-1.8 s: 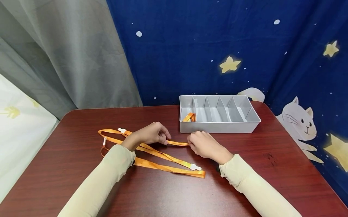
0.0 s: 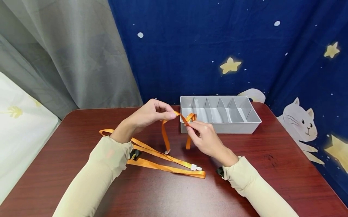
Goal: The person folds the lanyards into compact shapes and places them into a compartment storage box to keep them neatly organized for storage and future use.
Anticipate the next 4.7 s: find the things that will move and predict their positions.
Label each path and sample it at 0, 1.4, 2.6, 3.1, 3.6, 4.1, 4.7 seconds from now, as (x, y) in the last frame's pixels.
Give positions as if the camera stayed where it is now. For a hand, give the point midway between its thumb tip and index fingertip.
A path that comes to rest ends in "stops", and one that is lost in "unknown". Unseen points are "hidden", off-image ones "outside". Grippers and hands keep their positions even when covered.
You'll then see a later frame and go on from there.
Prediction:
orange lanyard with white clip: (178, 115) (175, 119) (177, 119) (179, 118) (180, 122) (184, 122) (187, 125)
left hand: (172, 118) (179, 100) (175, 94) (172, 93) (173, 102) (175, 108) (178, 114)
right hand: (184, 129) (174, 133) (172, 136) (174, 135) (175, 134) (177, 129) (182, 120)

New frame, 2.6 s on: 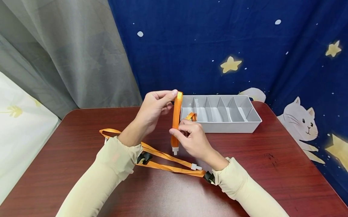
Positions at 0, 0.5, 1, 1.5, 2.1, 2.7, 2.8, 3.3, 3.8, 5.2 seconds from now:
orange lanyard with white clip: (177, 119) (179, 118) (181, 122) (184, 121) (187, 124) (192, 121) (191, 121) (191, 120) (189, 119) (188, 110)
left hand: (175, 93) (172, 92) (174, 101) (175, 108) (178, 114) (181, 119) (181, 120) (186, 128) (189, 128) (180, 124)
right hand: (172, 136) (174, 135) (175, 134) (177, 128) (182, 120) (187, 113) (187, 111) (187, 109) (185, 109) (194, 101)

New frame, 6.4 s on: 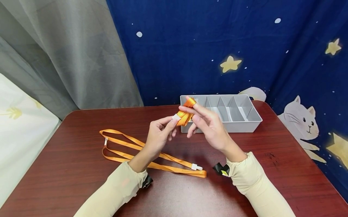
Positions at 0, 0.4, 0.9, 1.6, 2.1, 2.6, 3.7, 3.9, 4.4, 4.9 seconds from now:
orange lanyard with white clip: (185, 113) (184, 117) (182, 119) (182, 121) (181, 124) (181, 124) (180, 126) (180, 127) (184, 131) (185, 128)
left hand: (175, 120) (175, 122) (176, 122) (174, 124) (174, 123) (178, 126) (177, 128) (177, 129) (182, 132) (183, 133)
right hand: (185, 108) (177, 120) (174, 130) (177, 137) (177, 140) (176, 141) (175, 142) (179, 141) (186, 130) (182, 127)

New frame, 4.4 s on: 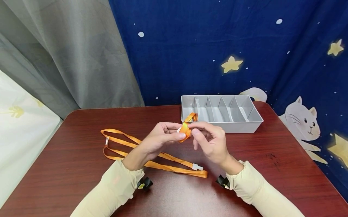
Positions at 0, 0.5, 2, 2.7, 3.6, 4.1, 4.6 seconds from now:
orange lanyard with white clip: (185, 131) (186, 128) (203, 113) (206, 111) (205, 112) (204, 115) (204, 117)
left hand: (183, 132) (184, 133) (183, 118) (184, 123) stops
right hand: (188, 130) (183, 126) (201, 111) (206, 105) (205, 107) (203, 109) (202, 110)

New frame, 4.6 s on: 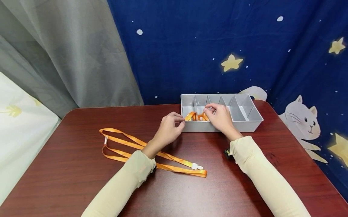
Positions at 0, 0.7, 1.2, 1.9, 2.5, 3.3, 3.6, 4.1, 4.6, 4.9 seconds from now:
orange lanyard with white clip: (159, 153) (159, 153) (159, 153) (159, 153) (159, 153) (151, 151) stops
left hand: (182, 122) (181, 122) (165, 119) (155, 131) (149, 145) (146, 150) (146, 151) stops
right hand: (202, 109) (203, 109) (200, 108) (183, 121) (171, 141) (167, 157) (167, 160) stops

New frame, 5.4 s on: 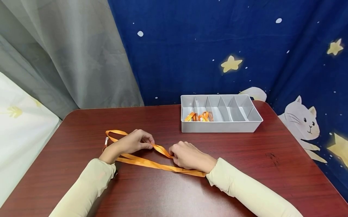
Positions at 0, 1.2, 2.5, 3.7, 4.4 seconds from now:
orange lanyard with white clip: (158, 148) (161, 135) (163, 132) (169, 122) (167, 121)
left hand: (149, 147) (155, 136) (156, 134) (163, 124) (167, 123)
right hand: (172, 159) (177, 142) (174, 135) (173, 129) (170, 133)

